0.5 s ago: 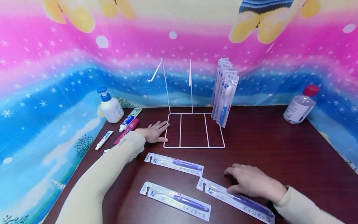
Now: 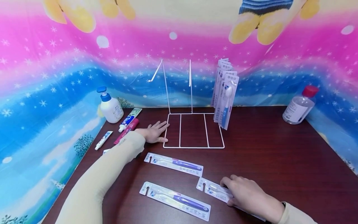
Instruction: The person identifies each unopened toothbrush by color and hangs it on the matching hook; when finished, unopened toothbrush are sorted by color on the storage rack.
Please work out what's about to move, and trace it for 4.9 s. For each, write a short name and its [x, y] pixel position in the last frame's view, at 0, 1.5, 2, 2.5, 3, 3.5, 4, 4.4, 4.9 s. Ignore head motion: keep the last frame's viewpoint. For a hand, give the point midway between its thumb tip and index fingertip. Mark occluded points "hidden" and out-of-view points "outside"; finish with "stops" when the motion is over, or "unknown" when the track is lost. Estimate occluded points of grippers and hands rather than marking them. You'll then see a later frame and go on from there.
packaged purple toothbrush: [230, 198] [191, 109] [189, 90] [189, 84] [189, 80] stops
packaged purple toothbrush: [174, 164] [174, 164] [174, 164] [174, 164] [174, 164] [174, 164] [170, 163] [178, 164] [188, 127]
right hand: [222, 195] [187, 106] [186, 88] [186, 83] [188, 81] [177, 128] [170, 165] [178, 165] [186, 133]

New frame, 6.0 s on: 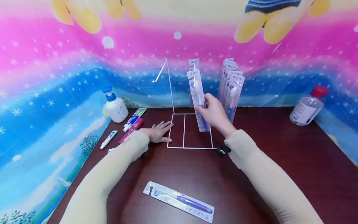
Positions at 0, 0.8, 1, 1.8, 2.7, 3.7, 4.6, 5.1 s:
packaged purple toothbrush: [199, 101] [195, 88] [195, 88] [194, 69] stops
packaged purple toothbrush: [179, 201] [179, 201] [179, 201] [179, 201] [186, 190] [201, 112] [196, 96] hidden
right hand: [195, 103] [190, 93] [190, 93] [187, 109] [183, 189] [195, 114] [191, 99] unknown

